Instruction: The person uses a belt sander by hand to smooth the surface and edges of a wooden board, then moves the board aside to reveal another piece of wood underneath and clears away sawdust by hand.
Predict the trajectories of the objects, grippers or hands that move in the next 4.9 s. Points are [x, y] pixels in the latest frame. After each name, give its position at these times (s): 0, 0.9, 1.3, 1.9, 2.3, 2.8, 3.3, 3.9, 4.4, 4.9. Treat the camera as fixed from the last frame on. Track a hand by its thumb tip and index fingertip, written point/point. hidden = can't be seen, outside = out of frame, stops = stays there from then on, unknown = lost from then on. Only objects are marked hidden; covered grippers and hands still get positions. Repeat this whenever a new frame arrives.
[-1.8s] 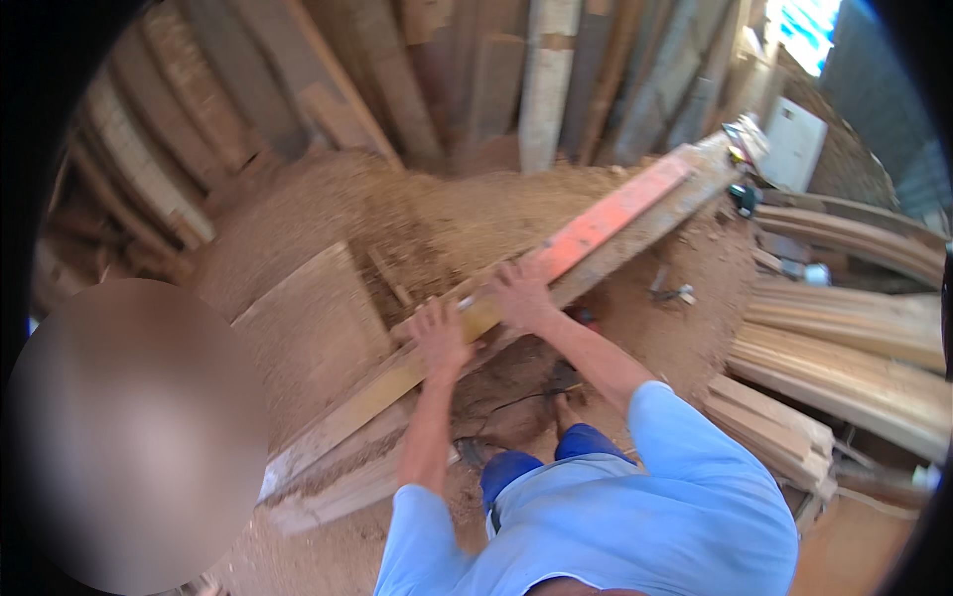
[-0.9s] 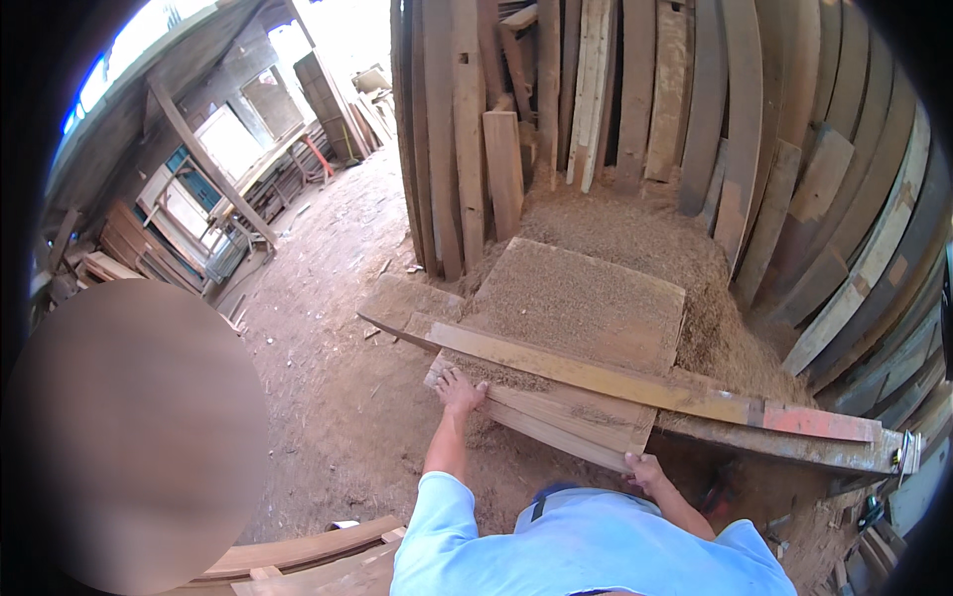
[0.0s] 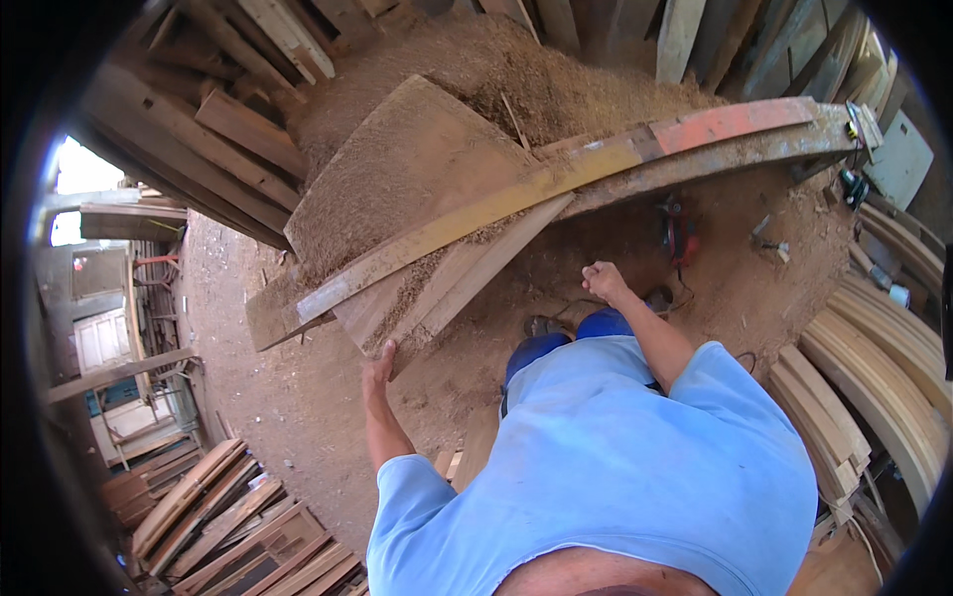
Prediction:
wide flat wooden board: [417, 216] [446, 174] [446, 174] [446, 174] [410, 218] [412, 224] [438, 208] [445, 193] [449, 195] [450, 204]
left hand: [393, 340]/[378, 341] [471, 189]/[446, 174] [460, 191]/[434, 178] [499, 196]/[474, 178] [445, 285]/[409, 285] [392, 340]/[402, 346] [494, 308]/[504, 316] [411, 289]/[420, 290] [403, 288]/[405, 289] [409, 295]/[409, 294]
right hand: [583, 267]/[584, 278] [618, 328]/[613, 335] [619, 318]/[615, 327] [648, 319]/[645, 327] [636, 287]/[636, 292] [594, 285]/[595, 288] [633, 252]/[644, 255] [568, 254]/[572, 263] [556, 258]/[555, 261] [563, 255]/[558, 258]

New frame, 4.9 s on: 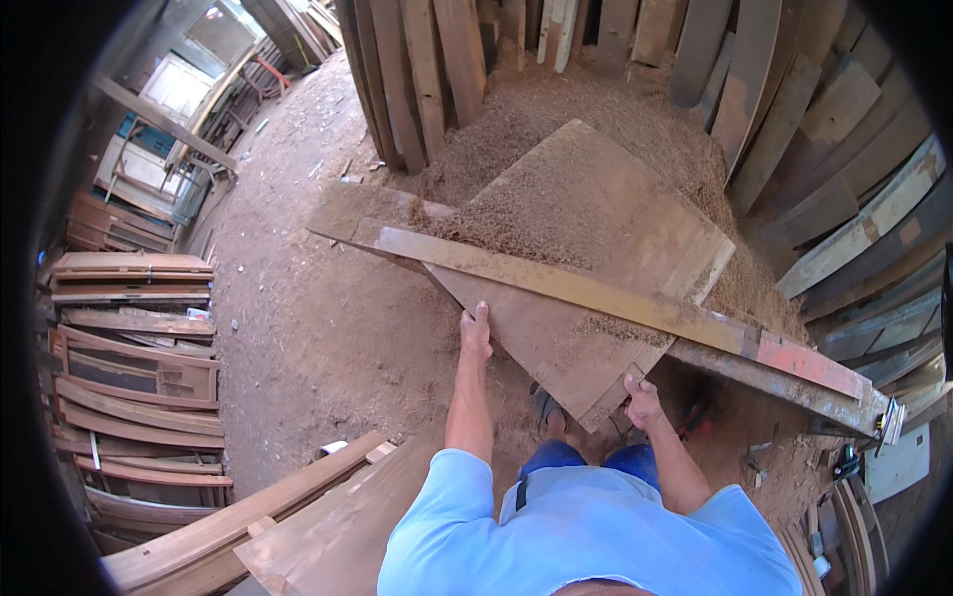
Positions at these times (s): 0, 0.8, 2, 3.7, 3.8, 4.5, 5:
wide flat wooden board: [581, 265] [584, 264] [591, 263] [577, 263] [550, 262] [541, 255] [544, 256]
left hand: [483, 302]/[481, 300] [453, 290]/[460, 302] [584, 273]/[583, 249] [463, 317]/[474, 314] [435, 320]/[448, 317] [449, 329]/[463, 332] [458, 340]/[470, 346]
right hand: [628, 374]/[619, 372] [647, 374]/[630, 378] [682, 291]/[701, 297] [712, 268]/[716, 279] [683, 268]/[693, 274] [681, 303]/[692, 312] [673, 320]/[688, 317]

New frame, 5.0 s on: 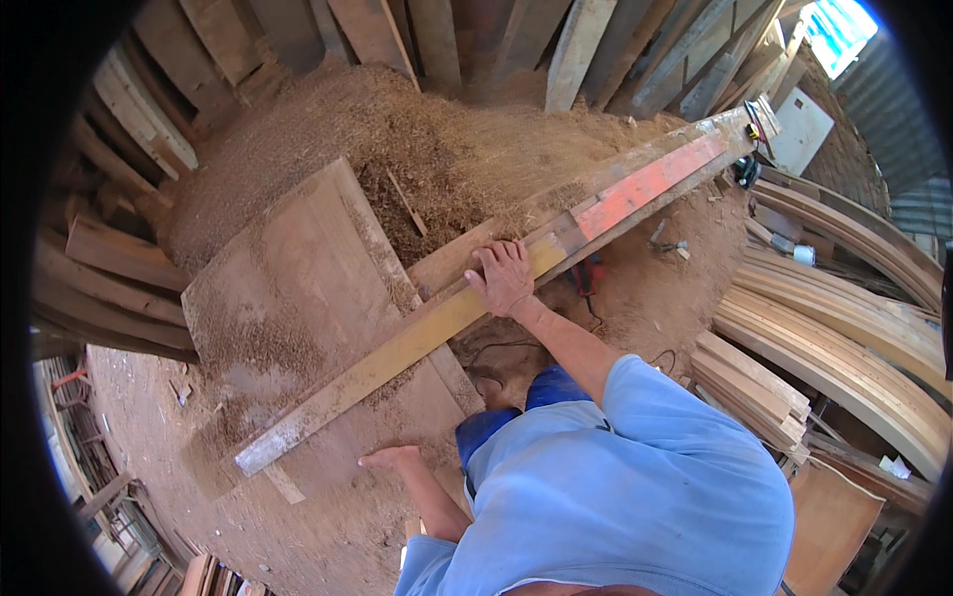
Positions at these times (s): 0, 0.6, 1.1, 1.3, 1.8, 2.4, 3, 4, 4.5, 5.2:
wide flat wooden board: [328, 335] [320, 339] [304, 376] [309, 349] [307, 345] [307, 345] [307, 334] [309, 328] [308, 317] [323, 297]
left hand: [356, 460]/[369, 442] [363, 437]/[382, 429] [430, 410]/[387, 408] [430, 385]/[391, 375] [308, 442]/[286, 455] [410, 388]/[381, 370] [350, 432]/[356, 428] [374, 414]/[377, 412] [366, 415]/[372, 411] [372, 418]/[380, 416]
right hand: [469, 274]/[479, 253] [476, 247]/[481, 237] [460, 252]/[473, 226] [470, 300]/[474, 260] [484, 305]/[478, 258] [482, 289]/[466, 243] [555, 316]/[565, 316] [531, 339]/[542, 334] [524, 349]/[532, 346] [528, 342]/[536, 337]

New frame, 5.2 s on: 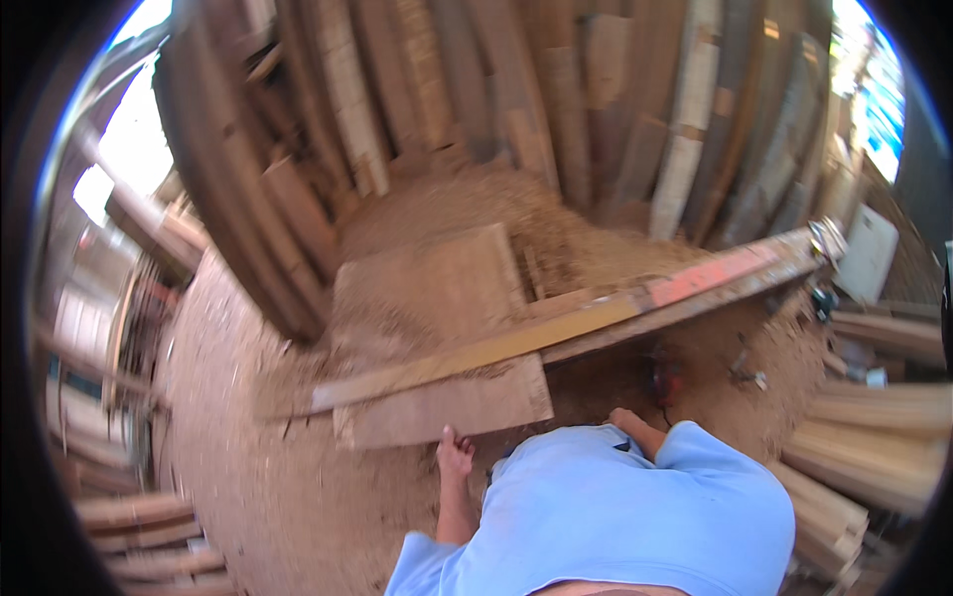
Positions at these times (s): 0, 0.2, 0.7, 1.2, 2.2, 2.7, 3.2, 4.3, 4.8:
wide flat wooden board: [435, 331] [404, 357] [414, 356] stops
red and teal power sander: [666, 378] [666, 378] [666, 378] [666, 378] [666, 378] [666, 378] hidden [592, 418] [518, 460]
left hand: [433, 437]/[440, 441] [434, 441]/[436, 450] [522, 421]/[501, 398] [426, 429]/[396, 420] [510, 393]/[481, 377] [484, 413]/[450, 400] [484, 417]/[452, 403] [511, 398]/[476, 390] [410, 439]/[388, 426]
right hand: [585, 431]/[593, 431] [582, 432]/[591, 430] [571, 417]/[578, 417] [605, 423]/[611, 424] [612, 424]/[615, 428] [635, 449]/[638, 454] [645, 433]/[650, 430] [590, 427]/[587, 418] [526, 471]/[518, 460]

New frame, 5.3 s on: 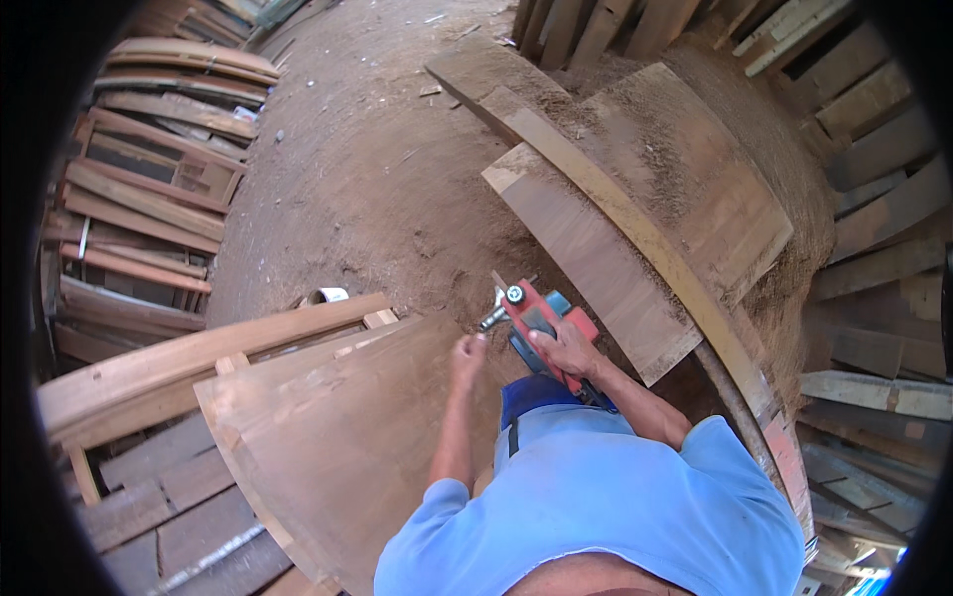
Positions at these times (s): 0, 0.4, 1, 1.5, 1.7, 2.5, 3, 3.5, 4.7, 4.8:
red and teal power sander: [545, 325] [551, 306] [525, 222] [505, 189] [543, 243] [475, 162] [562, 262] [495, 196] [490, 167] [473, 162]
left hand: [475, 332]/[470, 335] [538, 322]/[522, 310] [528, 260]/[508, 251] [502, 220]/[494, 215] [538, 275]/[520, 264] [481, 199]/[472, 193] [562, 297]/[534, 285] [502, 233]/[483, 224] [488, 207]/[480, 201] [473, 197]/[469, 193]
right hand: [534, 342]/[533, 333] [542, 311]/[549, 307] [529, 234]/[539, 251] [500, 191]/[511, 210] [541, 254]/[549, 269] [474, 171]/[489, 188] [566, 278]/[573, 288] [495, 207]/[510, 216] [481, 193]/[497, 194] [466, 182]/[482, 184]

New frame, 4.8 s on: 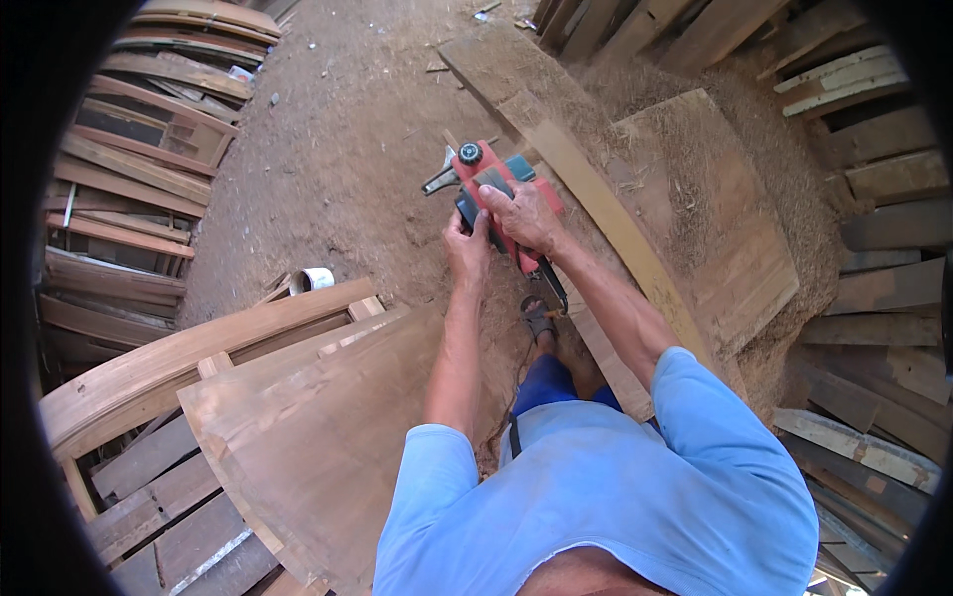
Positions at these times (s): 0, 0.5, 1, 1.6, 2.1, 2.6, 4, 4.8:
red and teal power sander: [497, 194] [576, 321] [543, 261] [548, 266] [589, 343] [519, 213] [540, 250] [594, 352]
left hand: [486, 212]/[481, 205] [570, 344]/[546, 324] [536, 289]/[514, 269] [542, 286]/[525, 271] [583, 367]/[557, 347] [509, 233]/[501, 221] [527, 268]/[521, 255] [580, 369]/[566, 354]
right hand: [483, 205]/[499, 202] [582, 345]/[583, 339] [540, 277]/[549, 278] [548, 278]/[552, 283] [595, 374]/[600, 368] [512, 215]/[520, 226] [537, 258]/[544, 268] [600, 380]/[598, 375]

